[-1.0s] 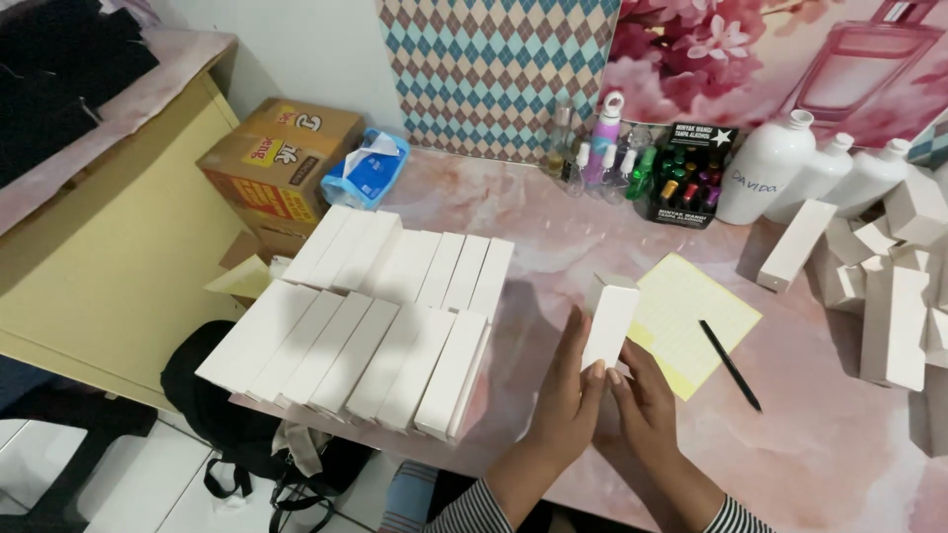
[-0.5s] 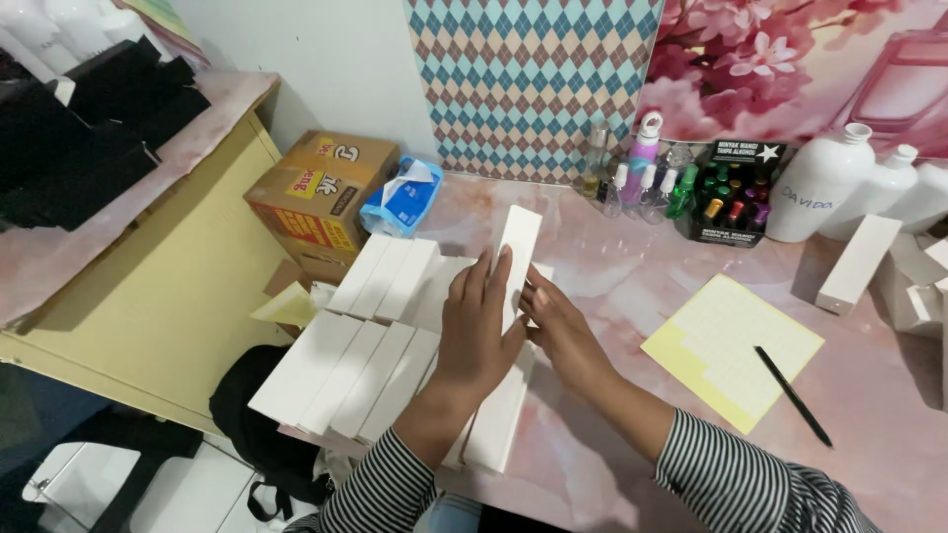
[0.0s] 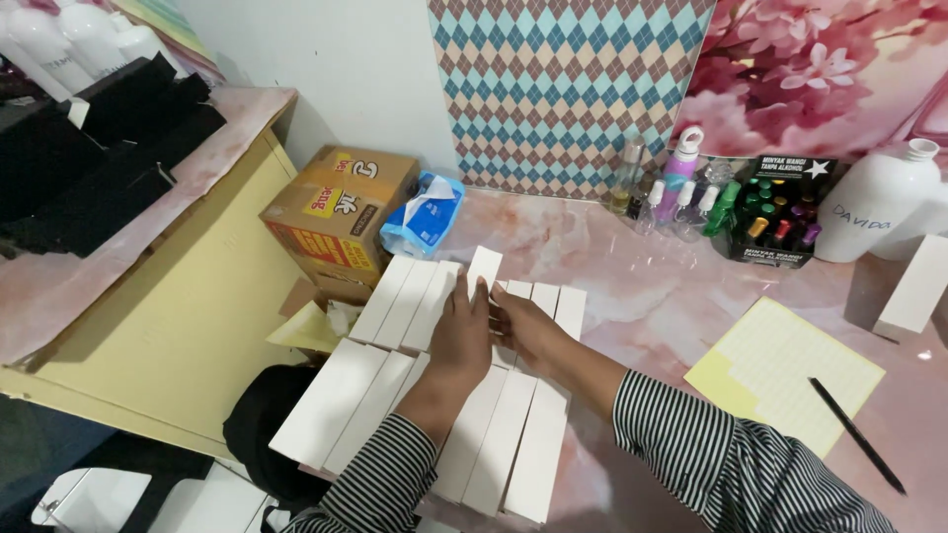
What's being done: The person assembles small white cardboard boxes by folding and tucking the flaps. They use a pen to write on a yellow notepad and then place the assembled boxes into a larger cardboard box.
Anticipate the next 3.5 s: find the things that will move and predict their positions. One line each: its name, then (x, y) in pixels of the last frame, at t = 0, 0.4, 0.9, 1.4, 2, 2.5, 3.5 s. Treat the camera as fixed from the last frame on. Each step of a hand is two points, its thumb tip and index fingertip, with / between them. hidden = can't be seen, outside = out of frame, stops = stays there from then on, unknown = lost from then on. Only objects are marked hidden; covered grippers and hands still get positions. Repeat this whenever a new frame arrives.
small white cardboard box: (478, 290) (464, 304) (460, 305) (454, 311) (454, 311) hidden hidden
left hand: (482, 338)/(477, 282) (475, 340)/(467, 292) (483, 340)/(470, 287) (650, 407)/(636, 336) outside/(806, 465) (842, 530)/(827, 460) outside
right hand: (490, 281)/(478, 296) (478, 285)/(470, 305) (477, 288)/(470, 304) (649, 321)/(647, 339) (848, 473)/(847, 481) (875, 473)/(890, 490) outside

